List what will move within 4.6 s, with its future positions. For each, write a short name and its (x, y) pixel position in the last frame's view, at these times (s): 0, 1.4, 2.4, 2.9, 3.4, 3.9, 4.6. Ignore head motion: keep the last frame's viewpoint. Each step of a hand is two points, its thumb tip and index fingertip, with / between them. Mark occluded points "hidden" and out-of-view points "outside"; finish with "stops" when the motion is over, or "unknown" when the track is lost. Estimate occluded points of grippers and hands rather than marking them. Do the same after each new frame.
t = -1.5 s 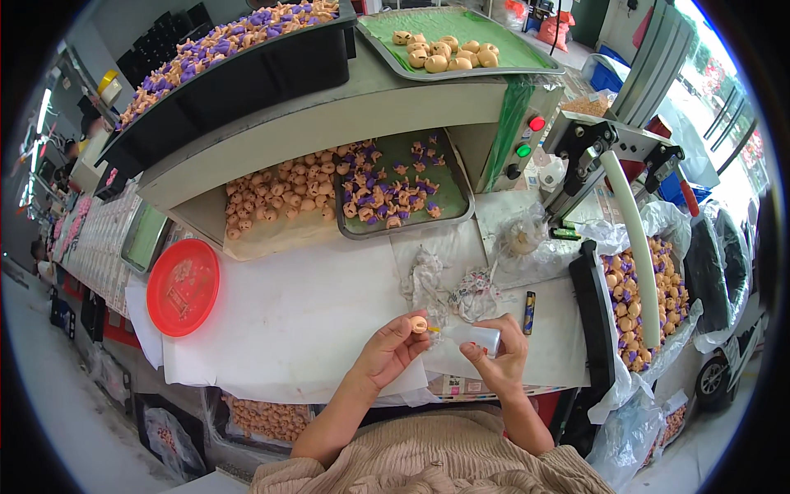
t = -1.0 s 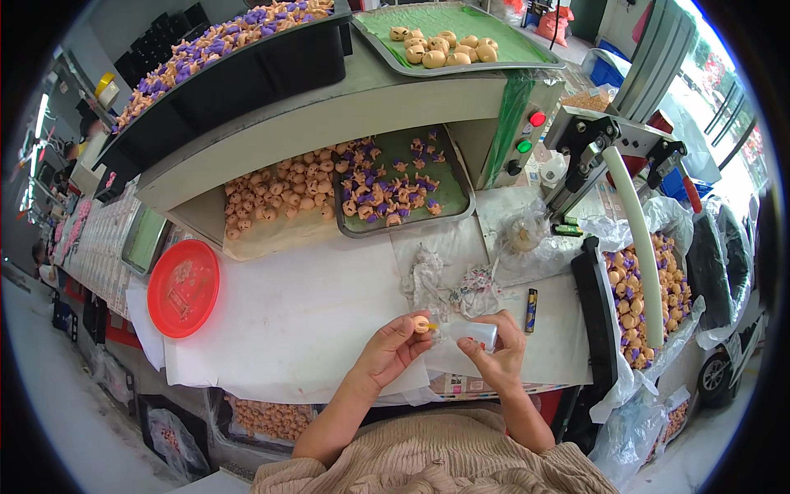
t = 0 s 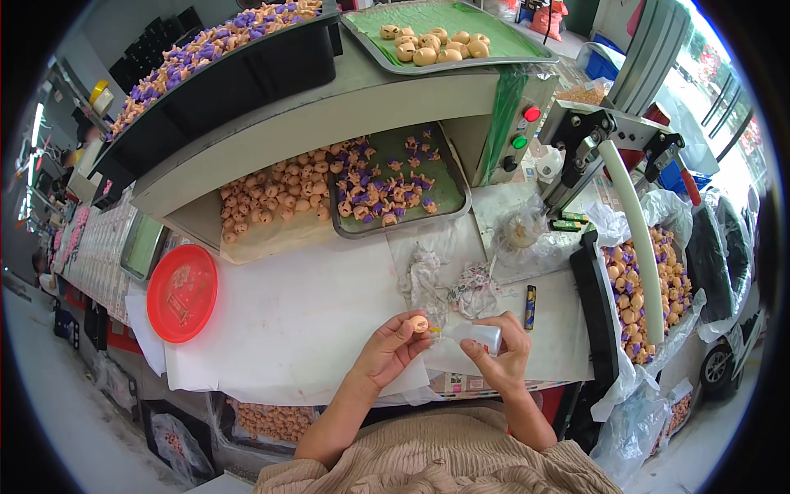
white glue bottle with yellow nozzle: (476, 337) (461, 313) stops
white press lever handle: (639, 236) (639, 236) (639, 236) (649, 234) (567, 65) stops
peach doll head fitted with a purple body: (418, 324) (359, 347) (398, 328) (417, 325) (423, 326) (475, 295) (558, 239)
peach doll with purple body: (520, 231) (520, 231) (520, 231) (520, 231) (520, 231) (592, 256) hidden
left hand: (407, 323)/(421, 313) (340, 344)/(363, 331) (393, 335)/(401, 321) (407, 326)/(417, 317) (409, 327)/(418, 313) (462, 301)/(469, 285) (555, 243)/(551, 229)
right hand: (463, 342)/(478, 327) (422, 202)/(423, 193) (412, 327)/(410, 313) (605, 219)/(603, 203) (624, 194)/(624, 183) (600, 268)/(600, 257) (627, 302)/(629, 291)

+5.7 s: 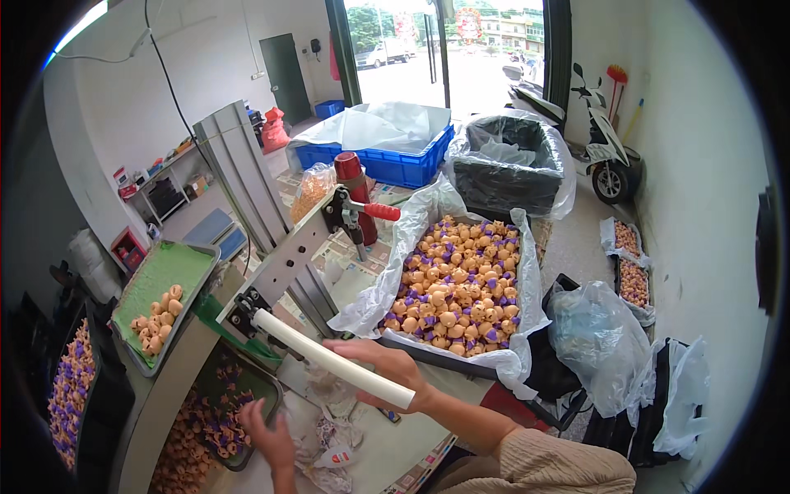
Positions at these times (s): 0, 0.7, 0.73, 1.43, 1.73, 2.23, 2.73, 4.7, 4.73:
white glue bottle with yellow nozzle: (337, 457) (337, 457) (337, 457) (337, 457) (337, 457) (337, 457) (337, 457) (344, 483) (344, 483)
white press lever handle: (333, 361) (317, 357) stops
handful of peach doll heads: hidden hidden hidden hidden (170, 466) (175, 482) outside outside outside
left hand: (277, 417)/(260, 403) (189, 451)/(180, 450) (188, 452)/(177, 449) (179, 477)/(168, 473) (172, 461)/(165, 458) (157, 478)/(163, 472) outside/(208, 493) outside outside
right hand: (352, 383)/(338, 366) (322, 469)/(317, 467) (321, 467)/(316, 465) (307, 488)/(302, 488) outside (302, 493)/(297, 493) (299, 485)/(289, 479) outside outside

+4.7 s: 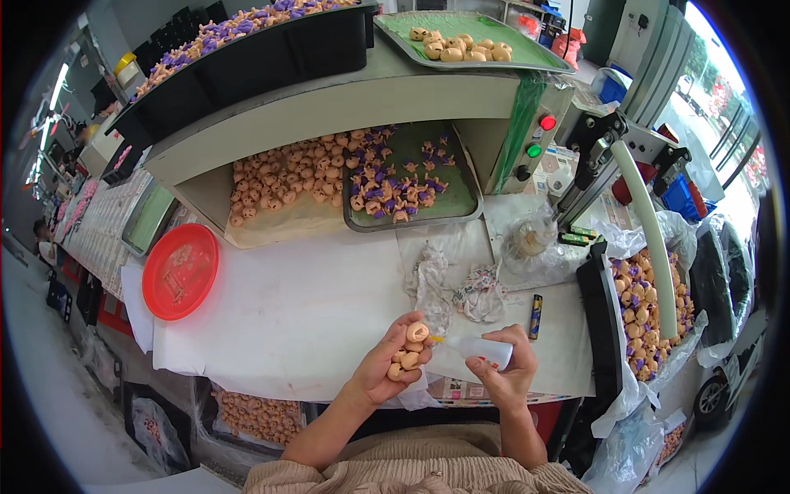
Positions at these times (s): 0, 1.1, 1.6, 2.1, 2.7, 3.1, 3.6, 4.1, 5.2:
white glue bottle with yellow nozzle: (485, 352) (486, 351) (485, 356) (488, 352) (465, 317) stops
handful of peach doll heads: (409, 354) (417, 353) (418, 353) (417, 352) (385, 357) (352, 371) (322, 375) (365, 353) (385, 359)
peach doll with purple body: hidden hidden hidden hidden hidden hidden (420, 189) (406, 328) (411, 320)
left hand: (398, 324)/(422, 320) (407, 321)/(431, 323) (408, 322)/(432, 322) (408, 321)/(432, 321) (376, 330)/(403, 320) (346, 352)/(371, 330) (319, 356)/(342, 336) (375, 341)/(389, 324) (397, 326)/(411, 320)
right hand: (466, 361)/(486, 343) (471, 355)/(490, 337) (472, 356)/(489, 339) (474, 353)/(493, 336) (457, 322)/(471, 310) (435, 231)/(432, 219) (409, 202)/(404, 191) (399, 333)/(399, 317) (609, 232)/(609, 214)

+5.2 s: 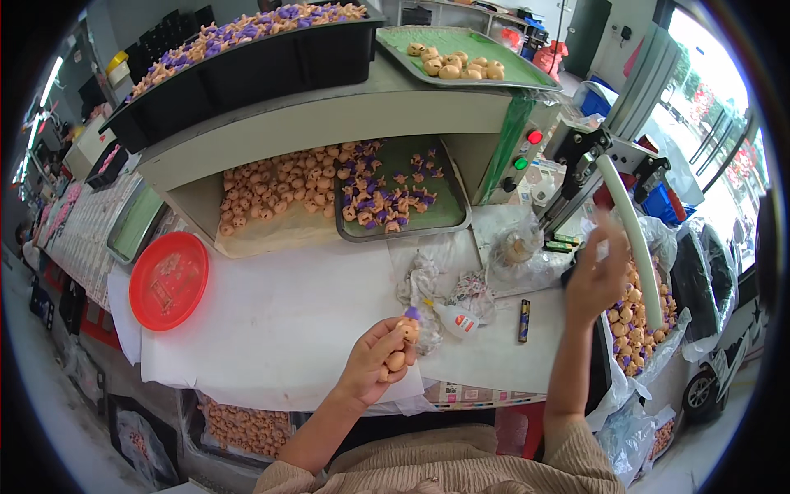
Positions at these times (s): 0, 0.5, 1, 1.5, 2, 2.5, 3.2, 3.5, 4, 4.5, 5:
white press lever handle: (637, 238) (572, 86) (569, 93) (569, 93) (569, 93) (595, 75) (638, 233) stops
peach doll head fitted with a purple body: (513, 248) (513, 248) (530, 253) (527, 323) (516, 344) (516, 344) (516, 344) (516, 344) (516, 344) (516, 344) (487, 386)
handful of peach doll heads: (394, 361) (410, 362) (428, 358) (514, 278) hidden hidden hidden hidden hidden (449, 492) (484, 421)
peach doll with purple body: (410, 325) (405, 325) (408, 319) (498, 265) (518, 251) stops
left hand: (404, 329)/(416, 323) (417, 340)/(425, 327) (437, 333)/(447, 317) (535, 275)/(531, 268) (554, 259)/(552, 251) (550, 259)/(550, 252) outside outside outside (474, 483)/(485, 482) (504, 415)/(500, 398)
right hand: (593, 235)/(592, 221) (641, 160)/(636, 150) (540, 264)/(539, 254) (549, 328)/(559, 310) (575, 323)/(578, 307) (654, 126)/(656, 105) (658, 382)/(646, 380) (667, 444)/(658, 449) (655, 437)/(647, 448) (528, 364)/(538, 344) (504, 405)/(516, 385)

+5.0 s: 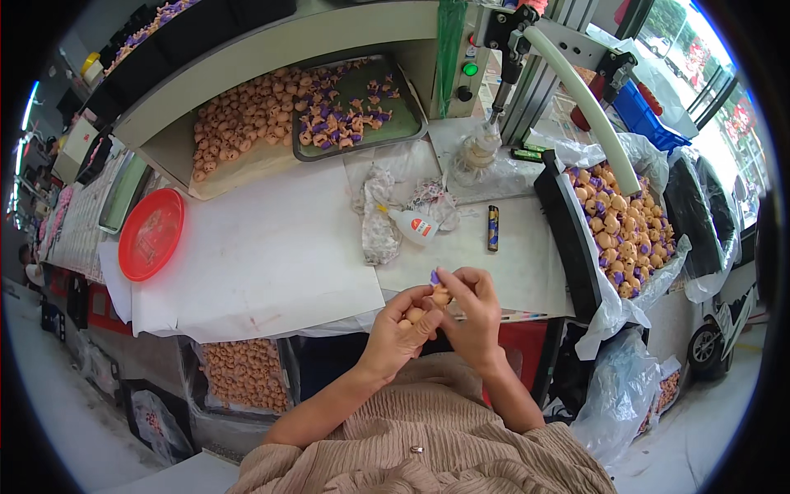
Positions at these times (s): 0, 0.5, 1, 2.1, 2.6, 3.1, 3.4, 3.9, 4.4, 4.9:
white glue bottle with yellow nozzle: (416, 226) (416, 226) (416, 226) (416, 226) (416, 226) (412, 225) (441, 231) (436, 267) (428, 268) (428, 275)
peach doll head fitted with a purple body: (439, 293) (424, 324) (413, 343) (403, 299) (384, 289) (365, 266) (358, 262) (362, 264) stops
handful of peach doll heads: (412, 317) (393, 344) (386, 370) (373, 295) (344, 277) (323, 251) (313, 247) (320, 247) stops
left hand: (433, 309)/(434, 292) (426, 342)/(436, 319) (418, 370)/(428, 348) (396, 287)/(403, 285) (374, 287)/(370, 259) (346, 254)/(345, 236) (332, 248)/(334, 232) (338, 246)/(342, 233) (339, 247)/(345, 235) (344, 245)/(349, 236)
right hand: (439, 301)/(445, 270) (436, 333)/(430, 309) (433, 359)/(440, 349) (396, 269)/(411, 284) (393, 260)/(400, 257) (388, 214)/(402, 195) (397, 219)/(410, 205) (378, 243)/(399, 221) (373, 241)/(393, 225) (376, 252)/(390, 224)

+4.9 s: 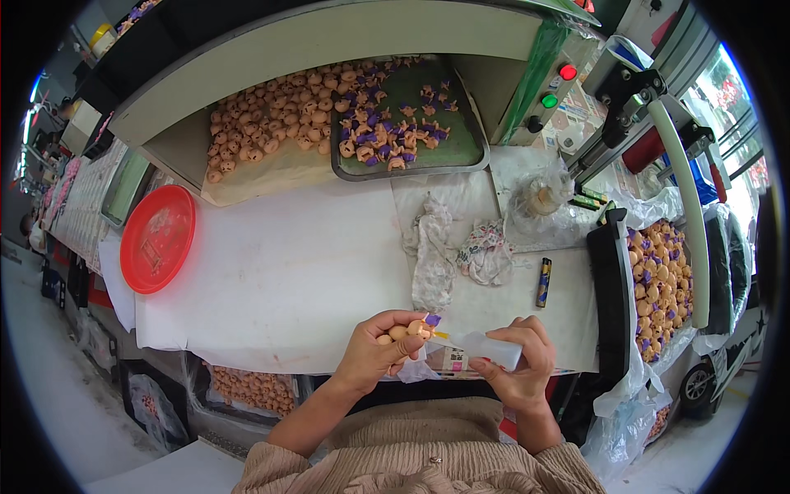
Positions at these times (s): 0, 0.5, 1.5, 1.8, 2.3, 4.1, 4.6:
white glue bottle with yellow nozzle: (492, 351) (508, 356) (492, 348) (515, 321) (491, 294) (508, 300) (508, 300)
peach doll head fitted with a purple body: (421, 329) (420, 329) (421, 333) (421, 332) (445, 329) (582, 214) (598, 217)
handful of peach doll heads: (394, 335) (392, 337) (393, 340) (395, 339) (419, 335) hidden hidden
left hand: (422, 336)/(424, 318) (421, 336)/(422, 321) (420, 344)/(421, 327) (423, 343)/(422, 321) (445, 342)/(443, 319) (583, 221)/(574, 205) (593, 225)/(593, 207)
right hand: (469, 362)/(491, 336) (481, 372)/(509, 345) (472, 362)/(494, 341) (500, 336)/(521, 321) (511, 305)/(522, 289) (703, 285)/(714, 271) (734, 183)/(746, 169)

